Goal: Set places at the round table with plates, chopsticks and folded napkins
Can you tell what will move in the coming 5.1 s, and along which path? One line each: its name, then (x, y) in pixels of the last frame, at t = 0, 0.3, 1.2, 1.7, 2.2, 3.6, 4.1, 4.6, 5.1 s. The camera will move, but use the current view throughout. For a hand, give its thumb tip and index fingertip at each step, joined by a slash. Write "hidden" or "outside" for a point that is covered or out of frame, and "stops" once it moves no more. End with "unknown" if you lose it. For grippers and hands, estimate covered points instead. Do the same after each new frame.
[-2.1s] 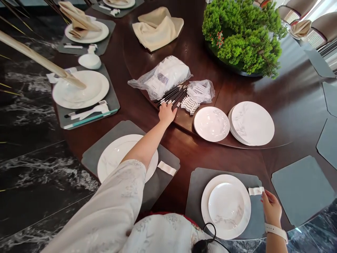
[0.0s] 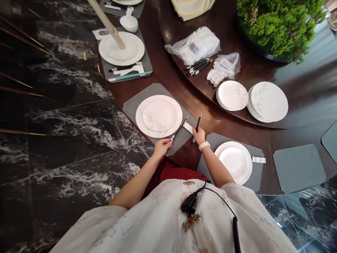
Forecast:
pair of black chopsticks: (180, 128) (178, 131) (175, 133) (174, 134) (171, 134) (174, 132) stops
pair of black chopsticks: (197, 129) (196, 129) (197, 129) (200, 128) (230, 160) (250, 162) (246, 164) (246, 169) (247, 169)
left hand: (174, 141)/(172, 141) (170, 142)/(170, 141) (165, 145)/(166, 142) (164, 145)/(165, 141) (164, 146)/(162, 141) (189, 153)/(187, 150) (191, 154)/(188, 151) (191, 154)/(189, 151) (201, 141)/(199, 141)
right hand: (193, 128)/(192, 128) (192, 130)/(192, 130) (193, 129)/(194, 130) (195, 127)/(196, 128) (230, 156)/(226, 158) (250, 169)/(249, 165) (246, 176)/(248, 173) (244, 183)/(245, 184) (245, 182)/(246, 185)

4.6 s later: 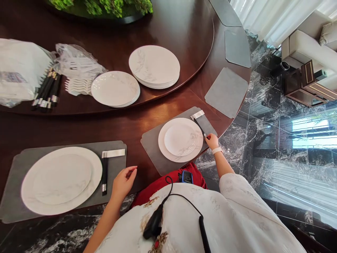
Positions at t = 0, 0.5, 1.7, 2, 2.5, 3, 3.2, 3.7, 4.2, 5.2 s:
slim white paper packet: hidden hidden hidden hidden (126, 112) (177, 142) (207, 127) (204, 128) (202, 126) (203, 129)
slim white paper packet: hidden hidden hidden hidden (114, 103) (152, 131) (144, 139) (154, 160) (141, 164) (110, 176)
left hand: (136, 170)/(136, 168) (132, 152)/(135, 151) (85, 68)/(83, 67) (78, 60)/(78, 63) (117, 106)/(120, 105) (160, 133)/(157, 132) (150, 140)/(145, 139) (160, 162)/(155, 161) (143, 162)/(146, 159) (38, 209)/(57, 194)
right hand: (206, 138)/(207, 138) (205, 137)/(208, 139) (201, 135)/(205, 140) (198, 134)/(203, 140) (157, 116)/(161, 114) (185, 141)/(186, 141) (208, 132)/(209, 133) (208, 133)/(207, 133) (194, 130)/(194, 131) (119, 179)/(119, 178)

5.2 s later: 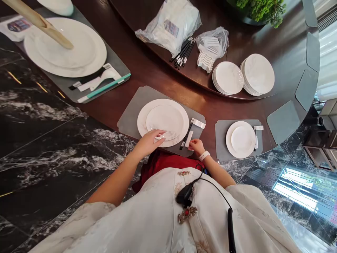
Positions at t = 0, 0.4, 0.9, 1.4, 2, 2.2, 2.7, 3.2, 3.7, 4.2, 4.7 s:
printed wet wipe packet: hidden hidden hidden hidden hidden hidden hidden hidden (222, 29) (226, 125) (213, 147)
printed wet wipe packet: hidden hidden hidden hidden hidden hidden hidden hidden (227, 30) (239, 114) (214, 144)
clear plastic bag of wet wipes: (171, 25) (171, 25) (171, 25) (182, 33) (193, 49) (198, 51) (202, 56) (200, 59) (210, 45) (207, 49) (207, 49)
dark wooden turntable: (226, 28) (226, 28) (233, 5) (234, 5) (237, 6) (237, 6) (240, 7) (241, 6) (247, 1) (234, 16) (234, 16)
left hand: (165, 138)/(165, 133) (171, 134)/(172, 131) (174, 81)/(174, 77) (183, 44)/(184, 43) (195, 70)/(202, 50) (200, 68)/(204, 59) (204, 69)/(204, 65) (207, 79)/(206, 74) (223, 40)/(217, 26) (230, 124)/(231, 126) (214, 146)/(212, 143)
right hand: (188, 143)/(189, 143) (199, 127)/(198, 127) (208, 96)/(210, 87) (216, 100)/(218, 92) (226, 104)/(232, 96) (230, 104)/(236, 97) (233, 104)/(240, 97) (232, 105)/(240, 97) (233, 101)/(237, 97) (243, 118)/(236, 116) (221, 146)/(218, 146)

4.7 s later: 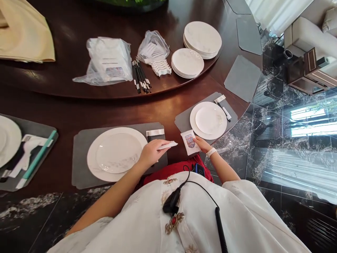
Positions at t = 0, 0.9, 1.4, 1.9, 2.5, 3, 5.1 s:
printed wet wipe packet: (190, 142) (199, 139) stops
printed wet wipe packet: (167, 145) (123, 154) (74, 172) (81, 171) stops
beige cloth napkin: (25, 34) (25, 34) (25, 34) (25, 34) (25, 34) (37, 44) outside
dark wooden turntable: (111, 30) (111, 30) (111, 30) (111, 30) outside outside outside
left hand: (169, 146)/(170, 144) (100, 145)/(107, 145) (72, 158)/(70, 162) (64, 154)/(65, 153) (53, 77)/(54, 76) (30, 64)/(25, 53) unknown
right hand: (191, 138)/(190, 139) (202, 141)/(204, 141) (190, 131)/(194, 133) (158, 109)/(160, 103) (154, 103)/(153, 94) (169, 99)/(172, 91) unknown

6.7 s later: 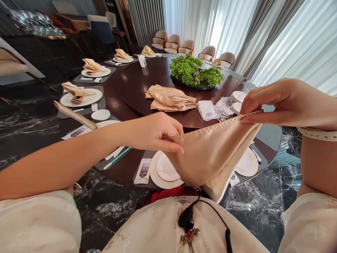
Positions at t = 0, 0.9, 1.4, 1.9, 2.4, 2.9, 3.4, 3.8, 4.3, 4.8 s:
beige cloth napkin: (213, 155) (176, 109) (176, 124) (181, 76) (180, 108) (180, 104) (181, 109) (181, 111) (179, 108) (180, 111)
right hand: (246, 121)/(247, 124) (236, 97)/(240, 96) (201, 85)/(203, 84) (198, 78)/(202, 81) (192, 127)/(194, 123) (193, 123)/(191, 122) (195, 126)/(196, 126) (194, 127)/(195, 124) stops

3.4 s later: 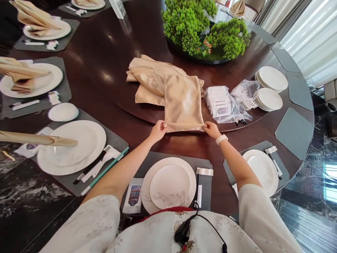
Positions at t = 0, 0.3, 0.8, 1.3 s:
right hand: (203, 128)/(204, 129) (200, 128)/(203, 124) (202, 125)/(198, 120) (202, 128)/(200, 124)

